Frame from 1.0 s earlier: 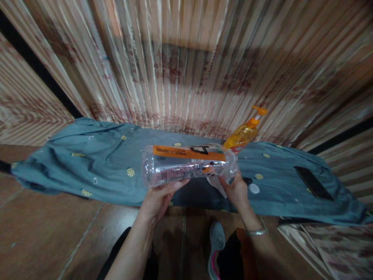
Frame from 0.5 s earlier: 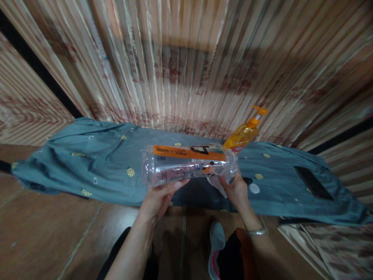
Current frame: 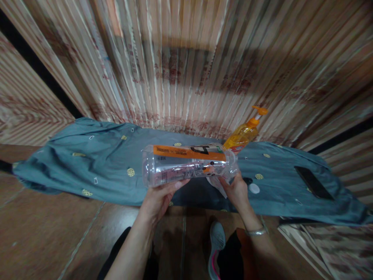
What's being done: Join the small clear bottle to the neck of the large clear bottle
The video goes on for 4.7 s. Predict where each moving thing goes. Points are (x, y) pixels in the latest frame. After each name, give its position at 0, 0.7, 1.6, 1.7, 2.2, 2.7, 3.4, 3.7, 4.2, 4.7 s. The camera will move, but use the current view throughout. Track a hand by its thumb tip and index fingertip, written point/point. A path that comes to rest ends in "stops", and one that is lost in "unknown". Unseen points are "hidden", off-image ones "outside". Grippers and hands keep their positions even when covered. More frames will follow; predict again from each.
large clear bottle with orange label: (186, 164) (187, 164) (187, 165) (186, 165) (182, 168) (180, 168) (181, 167) (181, 167) (183, 166) (184, 166)

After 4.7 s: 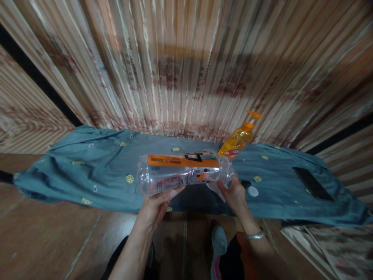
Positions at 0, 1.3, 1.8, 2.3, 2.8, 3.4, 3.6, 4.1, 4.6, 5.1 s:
left hand: (177, 190)/(172, 176) (179, 188)/(173, 172) (179, 190)/(173, 174) (178, 189)/(171, 174) (178, 189)/(171, 173) (178, 188)/(172, 170) (178, 189)/(173, 173) (178, 188)/(170, 168) stops

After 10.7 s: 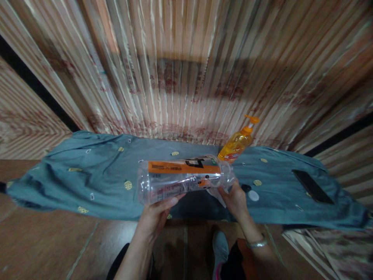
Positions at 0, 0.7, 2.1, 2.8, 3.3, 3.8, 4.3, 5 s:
left hand: (178, 196)/(169, 172) (178, 197)/(168, 172) (178, 196)/(171, 173) (178, 195)/(170, 173) (178, 196)/(170, 174) (178, 196)/(171, 173) (178, 196)/(171, 175) (178, 196)/(173, 179)

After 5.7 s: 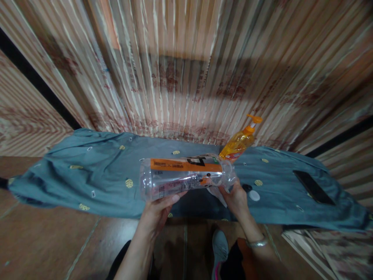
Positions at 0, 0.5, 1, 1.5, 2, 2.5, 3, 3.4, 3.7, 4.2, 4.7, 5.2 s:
left hand: (179, 194)/(174, 178) (180, 194)/(175, 178) (180, 195)/(175, 180) (180, 195)/(173, 174) (179, 195)/(169, 170) (179, 196)/(173, 180) (179, 194)/(174, 180) (180, 194)/(176, 180) (180, 194)/(176, 180) (179, 195)/(173, 179) (181, 195)/(171, 175) (180, 195)/(173, 179)

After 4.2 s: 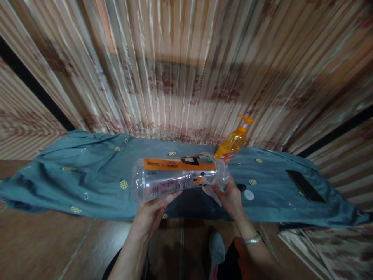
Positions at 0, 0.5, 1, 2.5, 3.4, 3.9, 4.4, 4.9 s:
left hand: (173, 194)/(167, 178) (174, 194)/(165, 174) (174, 194)/(167, 178) (174, 191)/(166, 175) (175, 191)/(167, 172) (175, 191)/(167, 172) (175, 191)/(168, 175) (174, 191)/(163, 169)

